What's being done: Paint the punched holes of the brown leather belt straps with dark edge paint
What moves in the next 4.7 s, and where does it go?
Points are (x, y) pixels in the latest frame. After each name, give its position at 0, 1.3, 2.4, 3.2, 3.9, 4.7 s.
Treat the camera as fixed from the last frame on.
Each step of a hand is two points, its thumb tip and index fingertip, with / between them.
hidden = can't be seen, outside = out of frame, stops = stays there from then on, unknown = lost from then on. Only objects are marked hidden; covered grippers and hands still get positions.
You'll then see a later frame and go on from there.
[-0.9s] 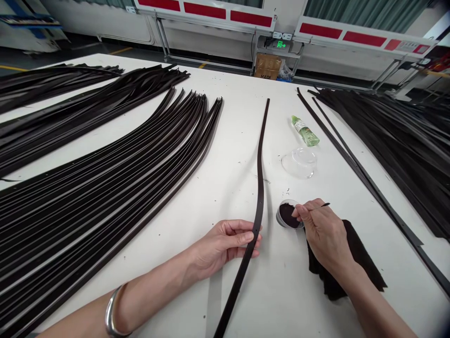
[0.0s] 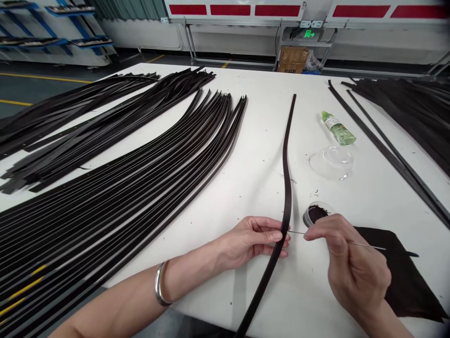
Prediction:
dark brown leather belt strap: (288, 202) (289, 204) (288, 202) (294, 191) (294, 192) (291, 192)
thin metal paint applicator rod: (352, 243) (340, 246) (341, 229) (387, 214) (350, 211) (375, 235)
right hand: (329, 239)/(316, 247) (314, 240)/(303, 243) (319, 218)/(318, 216) (360, 203)/(343, 198) (334, 209)/(330, 220) (353, 228)/(329, 241)

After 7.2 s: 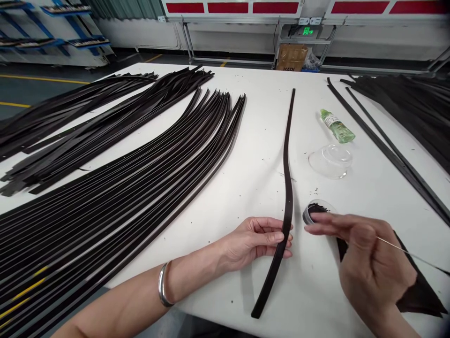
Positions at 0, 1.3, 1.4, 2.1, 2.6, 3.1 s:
dark brown leather belt strap: (289, 191) (293, 183) stops
thin metal paint applicator rod: (394, 246) (353, 210) (350, 210) (375, 212) (357, 247) (346, 249)
right hand: (354, 228)/(331, 224) (337, 207)/(332, 219) (336, 207)/(331, 219) (373, 205)/(348, 218) (332, 243)/(323, 256) (318, 244)/(309, 251)

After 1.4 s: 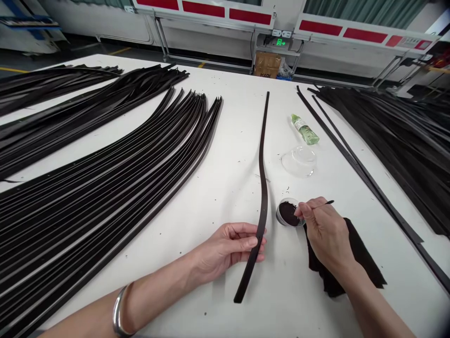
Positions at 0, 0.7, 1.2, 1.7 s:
thin metal paint applicator rod: (314, 208) (331, 208) (315, 243) (307, 247)
right hand: (302, 207)/(299, 218) (329, 203)/(311, 216) (296, 242)/(287, 257) (285, 245)/(275, 253)

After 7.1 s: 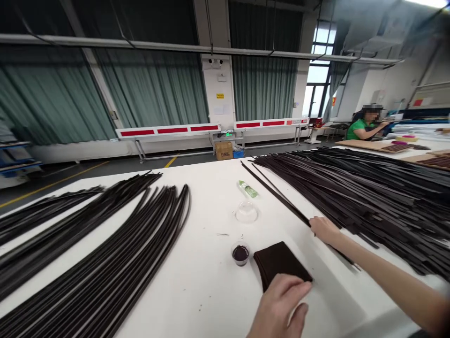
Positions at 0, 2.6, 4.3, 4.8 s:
dark brown leather belt strap: (289, 204) (279, 225) hidden (190, 322)
thin metal paint applicator rod: hidden (314, 260) hidden outside
right hand: (305, 227)/(307, 223) (286, 244)/(287, 238) (199, 308)/(202, 296) outside

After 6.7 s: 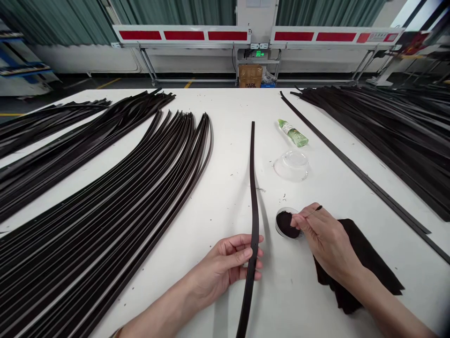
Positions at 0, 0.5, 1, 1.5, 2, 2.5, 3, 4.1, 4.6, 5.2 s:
dark brown leather belt strap: (255, 225) (254, 224) (254, 225) (256, 225) (256, 225) (256, 225) (255, 225) (254, 216) (254, 216) (252, 221)
thin metal paint applicator rod: (308, 215) (321, 209) (310, 250) (305, 250) (302, 252) (299, 258) hidden (322, 212) (308, 215) (313, 223)
left hand: (255, 250)/(264, 241) (255, 253)/(263, 243) (255, 256)/(263, 244) (255, 259)/(264, 245) (255, 259)/(264, 245) (255, 256)/(263, 244) (253, 257)/(263, 244) (250, 247)/(257, 242) (250, 248)/(257, 243) (252, 255)/(258, 247)
right hand: (298, 218)/(296, 231) (317, 206)/(303, 219) (291, 254)/(279, 259) (285, 252)/(274, 257) (281, 254)/(269, 259) (280, 256)/(266, 260) (301, 228)/(289, 226) (311, 212)/(307, 228) (296, 216)/(299, 230) (307, 221)/(293, 235)

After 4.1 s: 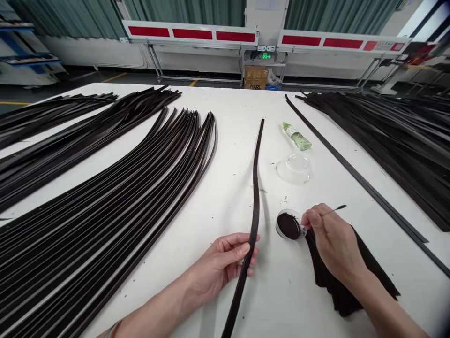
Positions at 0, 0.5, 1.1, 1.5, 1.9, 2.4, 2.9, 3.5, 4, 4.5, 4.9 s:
thin metal paint applicator rod: (323, 215) (309, 217) (315, 225) (310, 251) (306, 252) (301, 255) (300, 255) (333, 261) (291, 214) (324, 217) (313, 219)
left hand: (252, 245)/(259, 241) (251, 246)/(258, 242) (254, 253)/(260, 246) (254, 256)/(260, 245) (255, 256)/(260, 246) (255, 257)/(260, 246) (255, 256)/(261, 246) (254, 255)/(260, 245) (253, 260)/(262, 250) (255, 251)/(258, 247) (256, 251)/(260, 247)
right hand: (313, 214)/(308, 230) (298, 218)/(300, 232) (309, 223)/(294, 236) (290, 250)/(277, 256) (285, 251)/(273, 256) (281, 254)/(268, 258) (282, 255)/(268, 260) (300, 249)/(282, 249) (267, 213)/(275, 211) (311, 217)/(304, 228) (299, 218)/(299, 232)

